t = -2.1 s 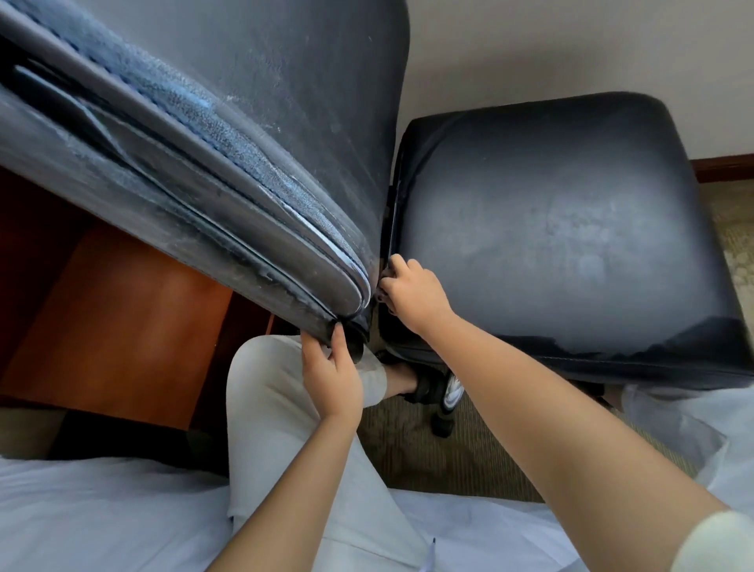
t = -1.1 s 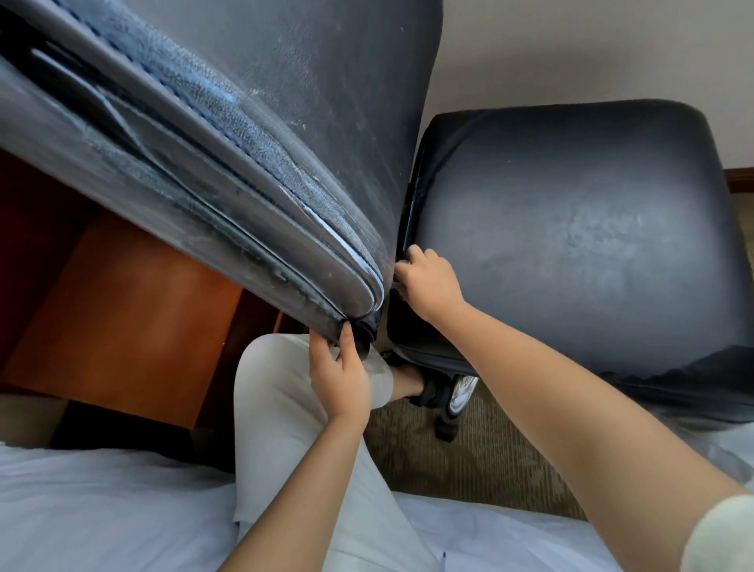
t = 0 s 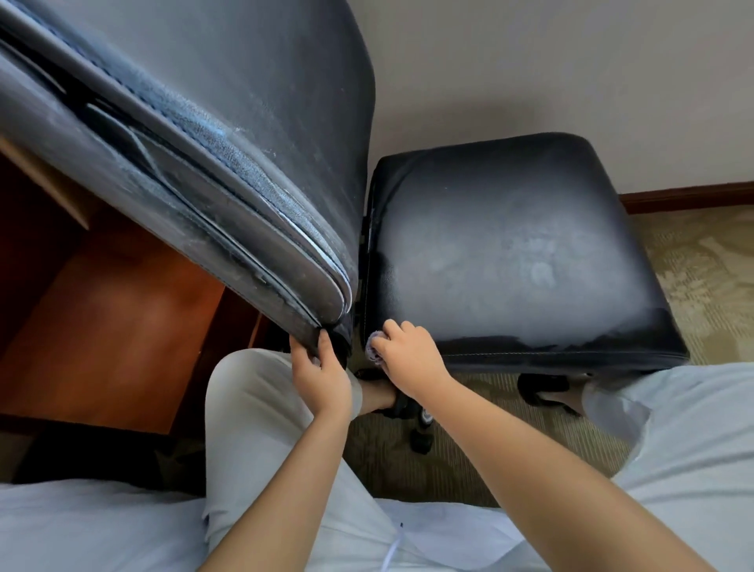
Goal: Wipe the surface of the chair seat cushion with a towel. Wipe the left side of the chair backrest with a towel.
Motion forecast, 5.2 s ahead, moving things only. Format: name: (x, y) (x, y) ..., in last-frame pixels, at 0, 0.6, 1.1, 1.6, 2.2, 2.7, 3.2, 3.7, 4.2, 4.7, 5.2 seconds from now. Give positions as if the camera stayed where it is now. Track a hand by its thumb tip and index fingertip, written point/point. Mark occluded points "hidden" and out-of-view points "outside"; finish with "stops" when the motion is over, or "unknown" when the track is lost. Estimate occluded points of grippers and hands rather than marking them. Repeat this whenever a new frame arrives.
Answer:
small grey-purple towel: (376, 347) (433, 354) (437, 355) (413, 358) (401, 361) (364, 375) (294, 307) (333, 347) (322, 340) (287, 313) (320, 342)
left hand: (321, 332)/(299, 323) (324, 336)/(303, 325) (325, 338)/(308, 327) (324, 337)/(309, 331) (329, 340)/(306, 332) (296, 352)/(290, 321) (253, 341)/(270, 307) (249, 346)/(267, 310) (239, 340)/(272, 308) (231, 327)/(275, 308) (236, 329)/(275, 308)
right hand: (396, 379)/(389, 360) (449, 373)/(444, 360) (457, 370)/(448, 355) (433, 374)/(425, 363) (414, 385)/(410, 368) (359, 370)/(356, 352) (299, 310)/(298, 293) (336, 352)/(336, 346) (322, 333)/(327, 335) (286, 295)/(291, 286) (323, 329)/(326, 331)

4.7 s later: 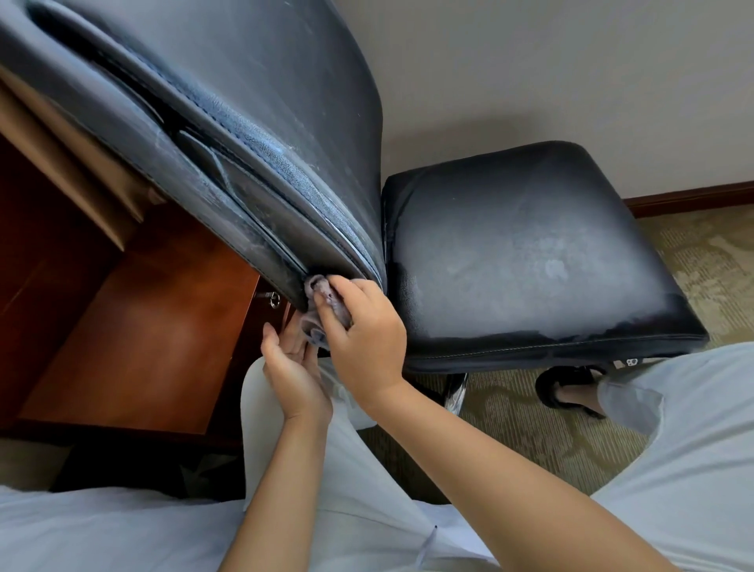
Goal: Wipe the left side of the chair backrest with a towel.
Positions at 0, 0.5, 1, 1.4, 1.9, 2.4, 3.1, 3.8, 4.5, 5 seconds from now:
small grey-purple towel: (323, 307) (349, 338) (343, 322) (318, 285) (334, 307) (376, 353) (367, 359) (377, 353) (371, 352) (375, 373)
left hand: (269, 324)/(307, 307) (275, 325)/(308, 306) (273, 321)/(296, 296) (257, 310)/(289, 288) (251, 306)/(271, 274) (284, 308)/(272, 276) (301, 319)/(281, 288) (319, 312)/(289, 291) (341, 321)/(321, 300) (336, 318)/(313, 302)
right hand: (322, 289)/(325, 283) (352, 326)/(354, 328) (343, 329)/(337, 304) (321, 279)/(317, 265) (351, 329)/(336, 300) (373, 353)/(367, 341) (367, 363)/(363, 346) (366, 348)/(374, 357) (376, 341)/(374, 324) (386, 362)/(382, 359)

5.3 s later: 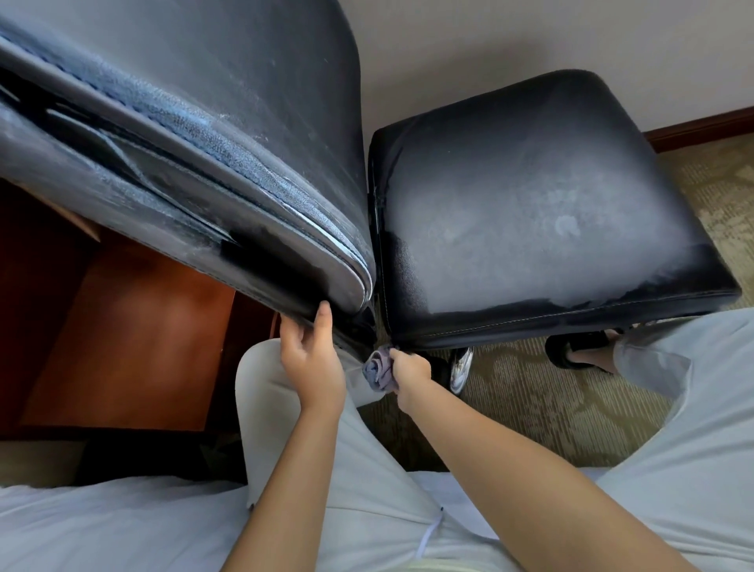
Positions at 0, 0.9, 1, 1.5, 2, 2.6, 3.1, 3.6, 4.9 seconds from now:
small grey-purple towel: (379, 369) (362, 341) (363, 338) (367, 349) (361, 335) (365, 277) (376, 321) (372, 324) (360, 342)
left hand: (320, 305)/(305, 293) (316, 302)/(299, 288) (317, 299)/(297, 286) (317, 300)/(301, 283) (297, 309)/(296, 288) (283, 291)/(248, 262) (292, 294)/(249, 266) (294, 296)/(249, 266) (297, 304)/(268, 271)
right hand: (386, 353)/(390, 362) (367, 356)/(359, 316) (370, 356)/(362, 314) (371, 353)/(366, 323) (367, 326)/(373, 306) (355, 267)/(359, 241) (376, 311)/(361, 302) (364, 319)/(362, 317) (356, 325)/(353, 331)

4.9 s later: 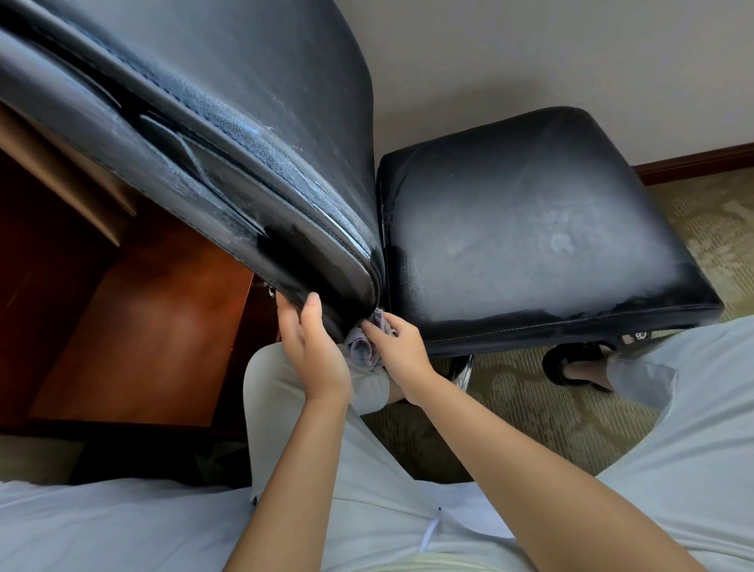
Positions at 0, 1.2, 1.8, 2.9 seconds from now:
small grey-purple towel: (365, 342) (361, 274) (350, 262) (362, 346)
right hand: (362, 325)/(359, 332) (358, 256)/(357, 243) (349, 234)/(342, 223) (371, 321)/(365, 323)

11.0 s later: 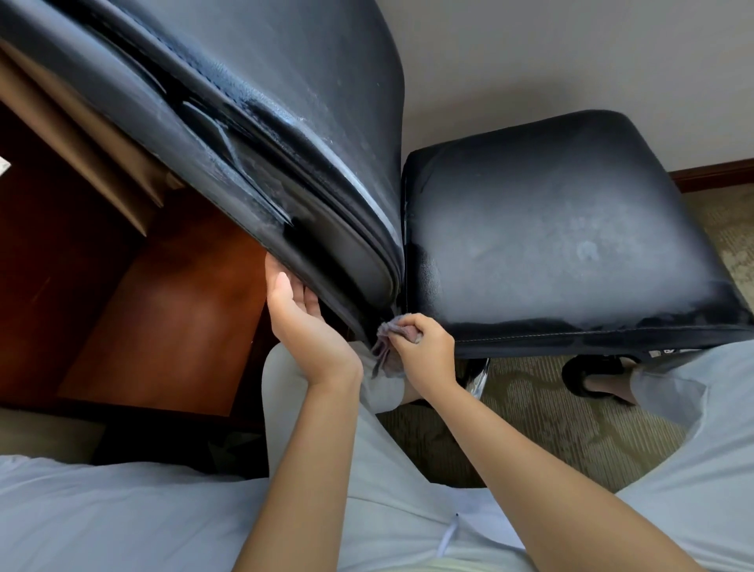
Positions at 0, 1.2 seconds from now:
small grey-purple towel: (394, 342) (384, 330)
right hand: (390, 331)/(389, 327) (389, 316)/(384, 312)

